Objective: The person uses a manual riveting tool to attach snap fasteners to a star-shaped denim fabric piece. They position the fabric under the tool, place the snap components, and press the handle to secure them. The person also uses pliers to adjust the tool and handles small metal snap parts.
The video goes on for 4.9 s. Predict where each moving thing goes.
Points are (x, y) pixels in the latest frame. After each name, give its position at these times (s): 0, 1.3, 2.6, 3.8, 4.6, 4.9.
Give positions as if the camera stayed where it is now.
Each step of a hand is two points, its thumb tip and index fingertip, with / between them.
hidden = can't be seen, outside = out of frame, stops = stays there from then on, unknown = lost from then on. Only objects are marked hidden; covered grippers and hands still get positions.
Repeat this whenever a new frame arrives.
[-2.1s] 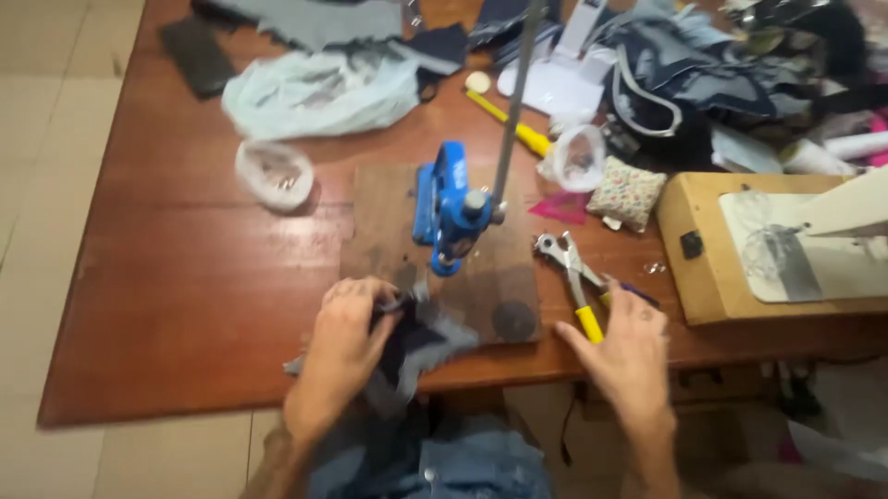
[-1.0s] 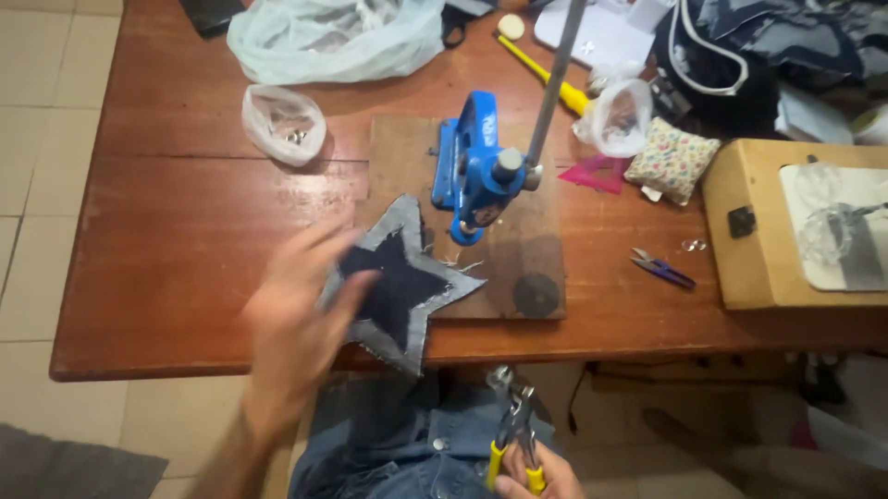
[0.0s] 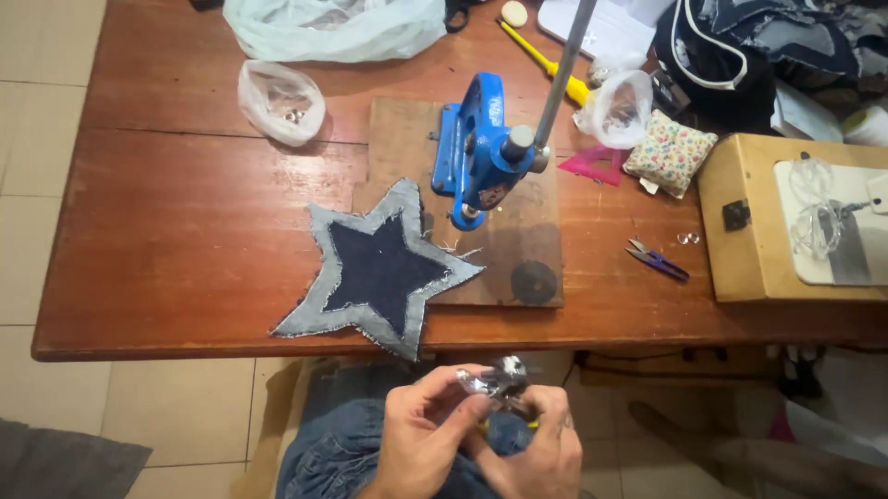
star-shaped denim piece: (379, 270) (379, 270) (379, 270) (379, 270) (454, 266) (447, 256)
yellow-handled rotary punch pliers: (505, 398) (493, 393) (462, 421) (505, 432) (526, 405) (519, 399)
left hand: (490, 399)/(492, 375) (482, 409)/(471, 383) (463, 432)/(435, 451) (515, 456)/(506, 467) (425, 317)/(459, 314) (377, 309)/(372, 298)
right hand: (466, 419)/(520, 405) (504, 383)/(484, 366) (548, 491)/(506, 430) outside/(469, 419) (521, 462)/(494, 413) (514, 451)/(490, 405)

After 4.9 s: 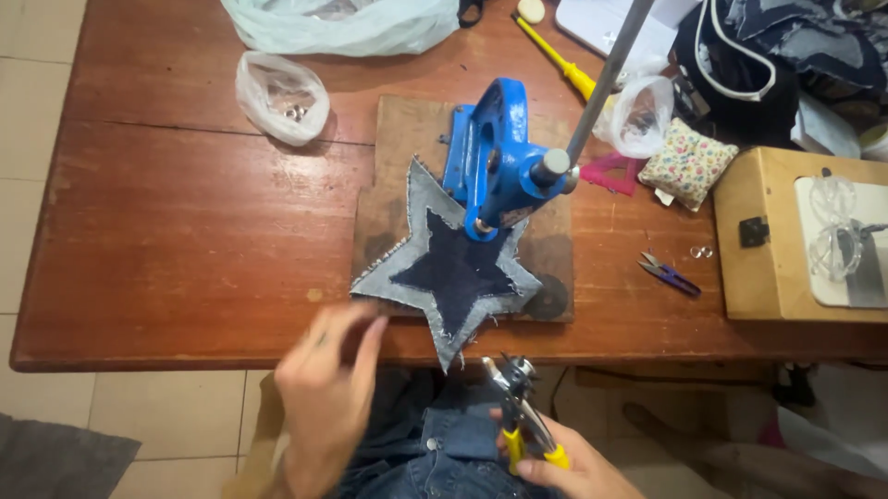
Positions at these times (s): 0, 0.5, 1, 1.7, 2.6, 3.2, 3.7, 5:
star-shaped denim piece: (455, 268) (453, 279) (460, 287) (461, 283) (459, 285) (457, 287) (460, 293) (440, 293)
yellow-handled rotary punch pliers: (523, 413) (519, 402) (503, 390) (491, 388) (490, 389) (491, 389) (484, 395) (482, 390)
left hand: (380, 323)/(374, 311) (449, 346)/(442, 373) (450, 359)/(443, 383) (441, 362)/(441, 377) (441, 362)/(439, 375) (440, 364)/(438, 380) (442, 371)/(439, 388) (431, 340)/(411, 338)
right hand: (517, 467)/(492, 417) (515, 457)/(501, 422) (504, 438)/(490, 419) (489, 437)/(481, 427) (488, 429)/(479, 428) (482, 431)/(495, 440) (472, 435)/(493, 439) (471, 445)/(458, 418)

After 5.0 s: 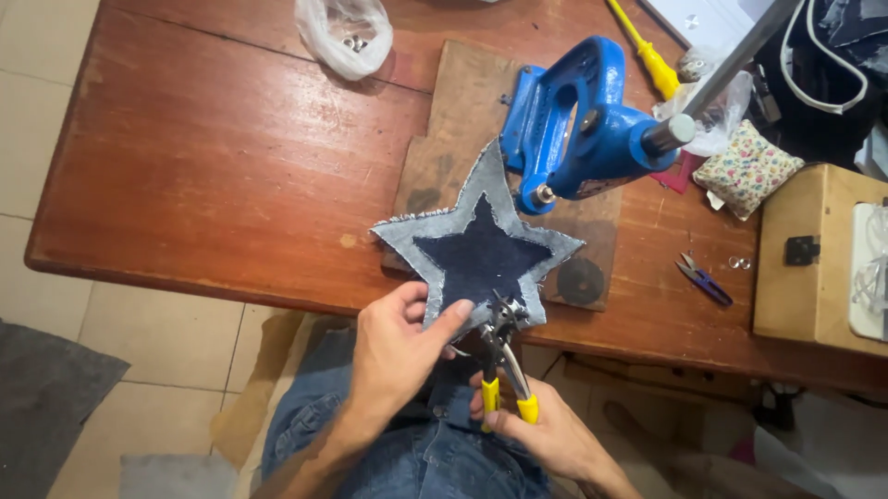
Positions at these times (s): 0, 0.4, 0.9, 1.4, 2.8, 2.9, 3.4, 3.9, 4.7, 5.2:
star-shaped denim piece: (480, 259) (469, 270) (466, 276) (466, 278) (468, 278) (465, 278) (451, 257) (438, 232) (452, 246) (461, 233)
yellow-handled rotary punch pliers: (504, 363) (507, 365) (501, 369) (498, 367) (495, 364) (494, 364) (503, 421) (506, 414) (514, 383) (514, 398)
left hand: (468, 305)/(442, 301) (469, 325)/(450, 336) (463, 323)/(407, 344) (460, 322)/(433, 344) (461, 326)/(411, 345) (460, 326)/(411, 344) (438, 292)/(393, 309) (446, 315)/(388, 276) (459, 305)/(432, 310) (476, 316)/(445, 285)
right hand: (486, 415)/(474, 387) (492, 416)/(475, 389) (487, 420)/(472, 398) (485, 414)/(471, 402) (466, 395)/(484, 412) (469, 395)/(490, 414) outside/(464, 429) (489, 468)/(471, 423) (496, 439)/(489, 411) (490, 456)/(481, 428)

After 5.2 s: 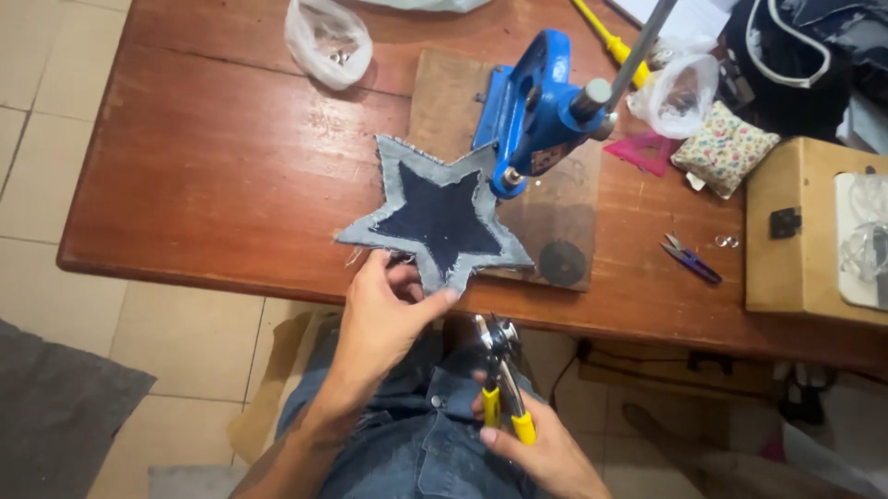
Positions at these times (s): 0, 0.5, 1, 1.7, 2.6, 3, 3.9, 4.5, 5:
star-shaped denim piece: (438, 218) (443, 223) (527, 249) (514, 248) (501, 246) (500, 244) (495, 246) stops
yellow-handled rotary punch pliers: (504, 378) (509, 373) (524, 385) (501, 375) (495, 341) (494, 343) stops
left hand: (455, 294)/(427, 267) (455, 281)/(422, 275) (530, 284)/(522, 240) (481, 286)/(454, 268) (466, 299)/(445, 282) (459, 302)/(443, 281) (454, 304)/(430, 288) (457, 295)/(428, 285) (453, 304)/(424, 287)
right hand: (480, 433)/(473, 409) (494, 424)/(485, 392) (500, 440)/(494, 393) (484, 427)/(474, 383) (480, 390)/(467, 375) (479, 391)/(467, 375) (475, 381)/(474, 383) (475, 378)/(468, 377) (470, 392)/(463, 375)

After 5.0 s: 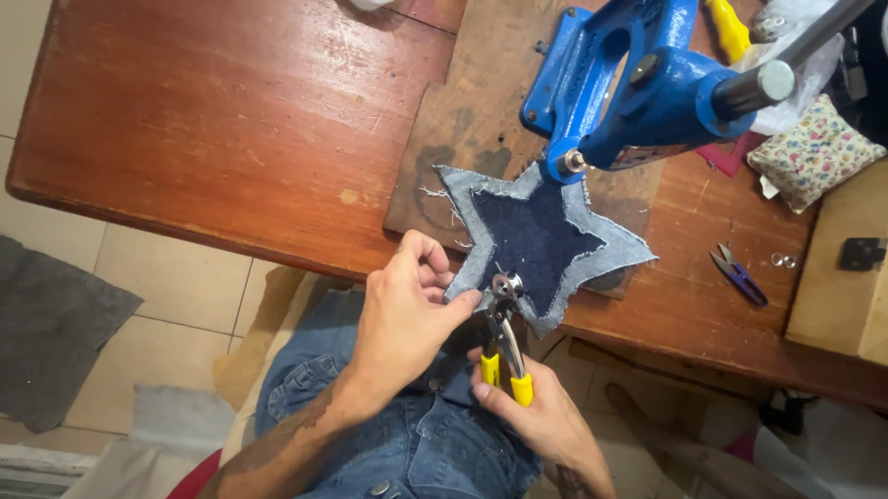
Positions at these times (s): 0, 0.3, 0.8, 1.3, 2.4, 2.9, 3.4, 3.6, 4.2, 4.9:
yellow-handled rotary punch pliers: (504, 340) (505, 339) (504, 338) (505, 338) (501, 337) (500, 338) (500, 335) (498, 336) (500, 369) (498, 358)
left hand: (475, 297)/(445, 274) (476, 295)/(444, 273) (474, 295)/(441, 276) (473, 295)/(441, 275) (473, 295)/(439, 278) (472, 294)/(439, 278) (470, 297)/(437, 279) (471, 299)/(438, 281) (462, 275)/(434, 251) (500, 274)/(472, 282)
right hand: (476, 389)/(469, 364) (478, 382)/(471, 369) (479, 376)/(470, 370) (478, 376)/(472, 371) (474, 372)/(468, 375) (474, 375)/(465, 373) (471, 372)/(472, 374) (467, 364)/(480, 377) (464, 418)/(459, 376) (471, 411)/(463, 384)

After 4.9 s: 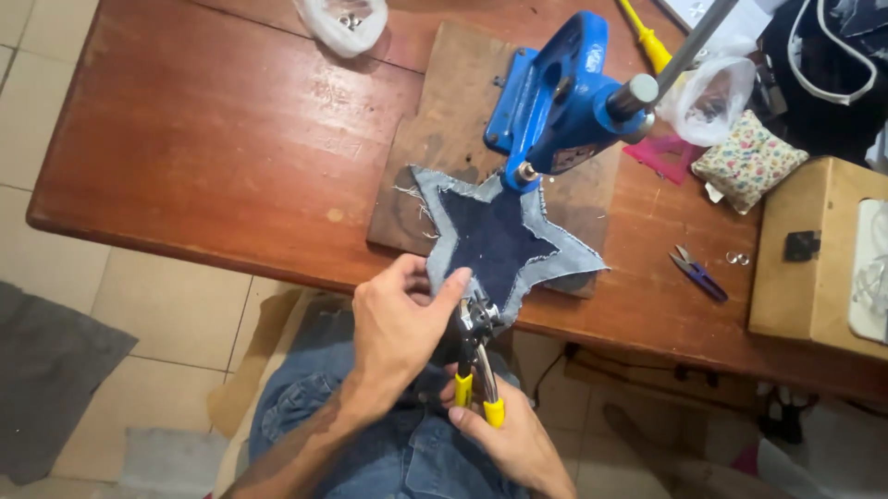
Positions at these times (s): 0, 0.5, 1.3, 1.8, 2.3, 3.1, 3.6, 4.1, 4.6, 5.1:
star-shaped denim piece: (493, 243) (478, 262) (476, 258) (475, 257) (476, 258) (472, 258) (470, 249) (459, 215) (448, 217) (503, 234)
yellow-handled rotary punch pliers: (477, 360) (485, 365) (482, 364) (483, 358) (482, 361) (483, 354) (486, 384) (493, 406) (491, 410) (497, 366)
left hand: (468, 273)/(444, 283) (462, 314)/(446, 301) (457, 306)/(443, 309) (458, 306)/(445, 306) (457, 306)/(452, 295) (458, 310)/(446, 305) (452, 293)/(418, 299) (395, 277)/(387, 285) (449, 279)/(424, 290) (478, 270)/(470, 261)
right hand: (453, 411)/(446, 387) (462, 409)/(450, 392) (463, 393)/(444, 382) (459, 387)/(447, 388) (459, 387)/(446, 387) (448, 380)/(457, 400) (453, 432)/(445, 388) (470, 470)/(450, 408) (457, 462)/(455, 409) (479, 410)/(465, 372)

